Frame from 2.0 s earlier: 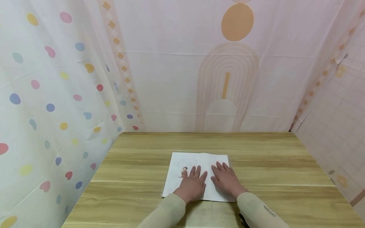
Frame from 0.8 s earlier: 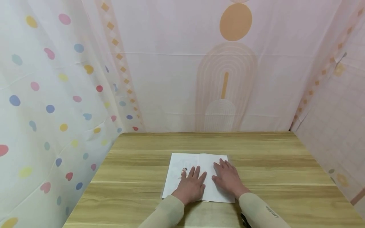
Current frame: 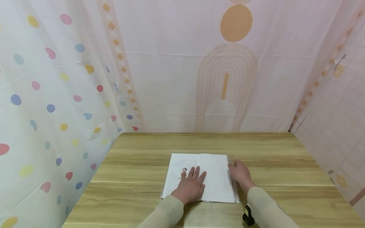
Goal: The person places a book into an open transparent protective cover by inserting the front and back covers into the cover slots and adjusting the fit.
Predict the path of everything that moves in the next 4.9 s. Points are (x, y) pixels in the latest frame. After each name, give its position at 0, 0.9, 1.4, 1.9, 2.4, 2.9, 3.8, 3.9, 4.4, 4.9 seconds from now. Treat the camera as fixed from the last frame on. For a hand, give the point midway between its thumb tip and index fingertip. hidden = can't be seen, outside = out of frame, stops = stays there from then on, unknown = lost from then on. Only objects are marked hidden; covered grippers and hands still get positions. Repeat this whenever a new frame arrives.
paperback book: (199, 177) (199, 175) (199, 174) (192, 175) (188, 175) (186, 176) (184, 175) stops
transparent plastic book cover: (230, 179) (225, 176) (215, 173) (201, 169) (195, 173) (190, 173) (185, 174) stops
left hand: (196, 177) (194, 172) (192, 164) (190, 151) (186, 152) (176, 152) (167, 161) (167, 162) (167, 170) (169, 172)
right hand: (224, 162) (218, 158) (210, 149) (194, 155) (189, 162) (190, 167) (183, 182) (182, 184) stops

